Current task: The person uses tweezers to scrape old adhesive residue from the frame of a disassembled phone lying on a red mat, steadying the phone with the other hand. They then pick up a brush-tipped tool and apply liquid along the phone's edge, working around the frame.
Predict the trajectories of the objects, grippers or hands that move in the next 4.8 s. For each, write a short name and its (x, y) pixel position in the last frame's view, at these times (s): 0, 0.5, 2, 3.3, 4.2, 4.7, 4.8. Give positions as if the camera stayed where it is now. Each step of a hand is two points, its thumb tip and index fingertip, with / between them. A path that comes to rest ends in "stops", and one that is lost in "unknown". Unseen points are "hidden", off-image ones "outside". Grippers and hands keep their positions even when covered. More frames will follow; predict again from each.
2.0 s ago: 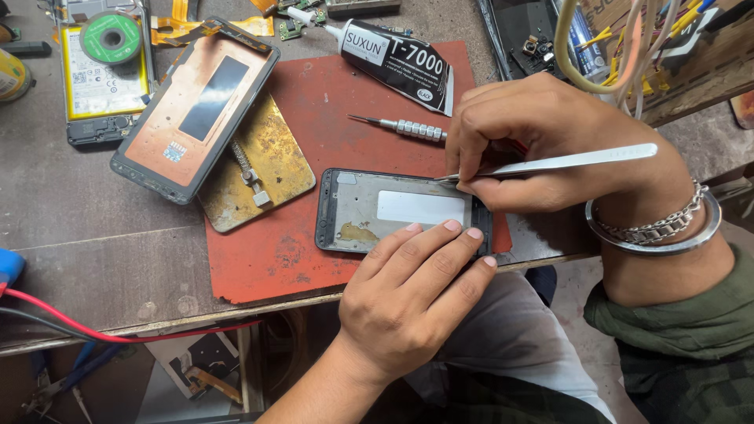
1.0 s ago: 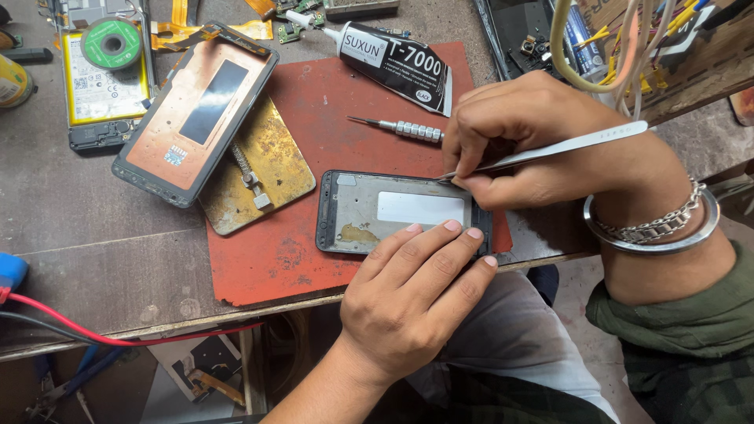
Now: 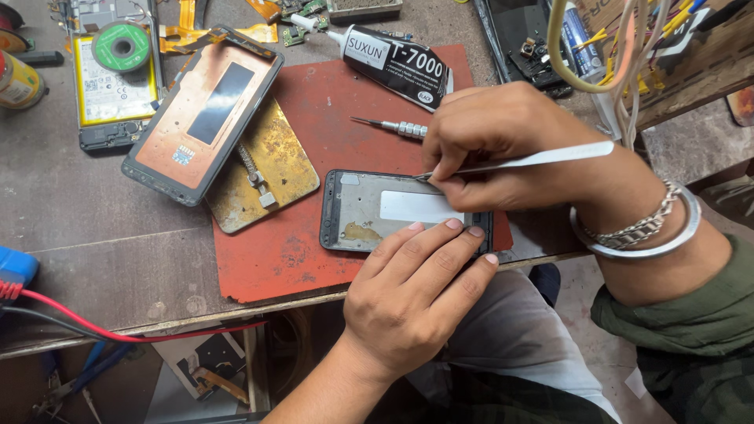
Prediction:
metal tweezers: (516, 163) (520, 167) (496, 162) (504, 158) (504, 155) (490, 163) (502, 162)
right hand: (447, 191)/(459, 172) (448, 189)/(465, 173) (425, 187)/(450, 169) (434, 192)/(451, 173) (433, 191)/(450, 172) (422, 194)/(445, 170) (429, 194)/(449, 172)

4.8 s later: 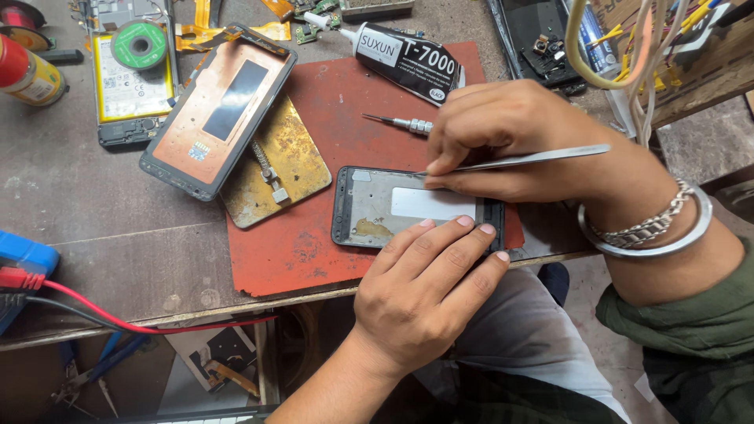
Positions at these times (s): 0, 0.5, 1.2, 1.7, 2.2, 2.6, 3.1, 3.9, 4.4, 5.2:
metal tweezers: (512, 160) (499, 163) (523, 166) (486, 188) (474, 178) (455, 190) (484, 179) (492, 175) (485, 168) (488, 158)
right hand: (438, 192)/(459, 170) (426, 188)/(455, 166) (440, 156)/(437, 137) (416, 175)/(437, 151) (414, 142)/(444, 130) (388, 169)/(430, 146) (403, 155)/(434, 127) (422, 181)/(426, 166) (417, 181)/(427, 167) (417, 176)/(422, 166)

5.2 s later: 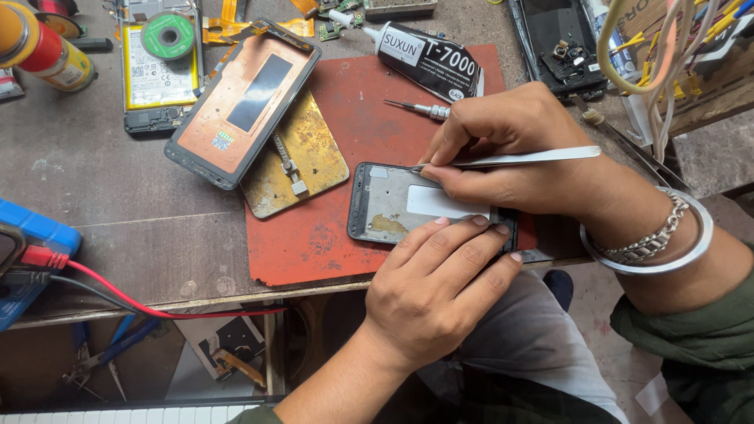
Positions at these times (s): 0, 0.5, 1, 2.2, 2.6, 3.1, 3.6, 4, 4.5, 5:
metal tweezers: (502, 160) (492, 161) (491, 162) (495, 167) (496, 168) (493, 165) (493, 166) (491, 165) (501, 148) (527, 137)
right hand: (430, 176)/(436, 166) (428, 179)/(433, 165) (427, 178)/(433, 167) (427, 181)/(437, 170) (428, 183)/(439, 172) (426, 182)/(436, 169) (424, 183)/(433, 168) (425, 187)/(433, 170) (428, 170)/(438, 157) (445, 136)/(445, 117)

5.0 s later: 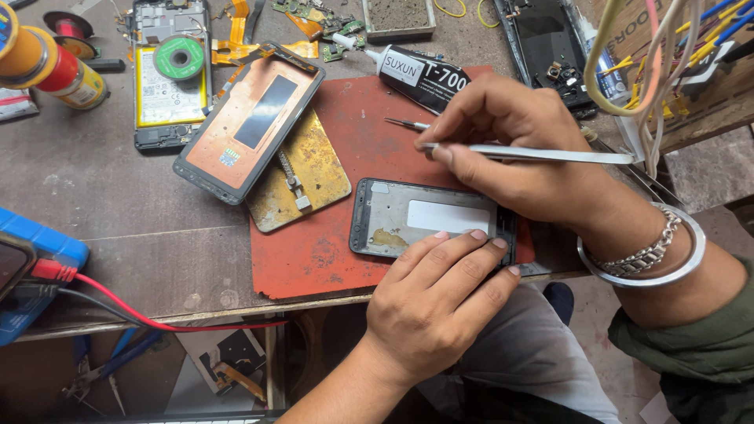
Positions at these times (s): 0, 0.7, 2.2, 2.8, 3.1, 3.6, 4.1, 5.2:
metal tweezers: (524, 153) (516, 153) (535, 165) (516, 197) (469, 144) (467, 186) (460, 183) (457, 170)
left hand: (501, 286)/(509, 268) (492, 282)/(505, 265) (469, 276)/(490, 271) (489, 296)/(509, 282) (500, 302)/(519, 286) (512, 298)/(523, 286) stops
right hand: (444, 152)/(444, 133) (441, 142)/(465, 133) (488, 142)/(453, 102) (466, 205)/(454, 180) (414, 160)/(413, 139) (412, 193)/(410, 169) (408, 195)/(421, 178) (403, 182)/(413, 177)

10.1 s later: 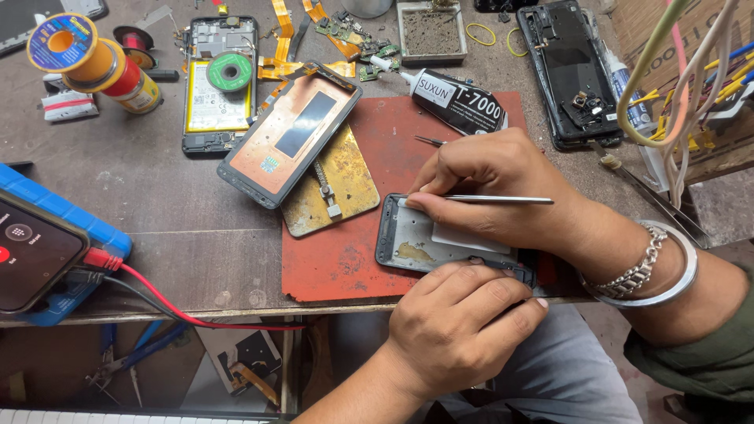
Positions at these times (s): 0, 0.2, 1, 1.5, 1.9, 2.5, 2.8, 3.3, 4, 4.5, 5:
right hand: (420, 203)/(433, 195) (422, 200)/(437, 196) (415, 193)/(429, 194) (418, 207)/(429, 199) (418, 209)/(428, 199) (419, 204)/(432, 197) (420, 201)/(431, 196) (423, 210)/(431, 196) (431, 209)/(434, 197) (435, 207)/(438, 197) (431, 216)/(436, 199)

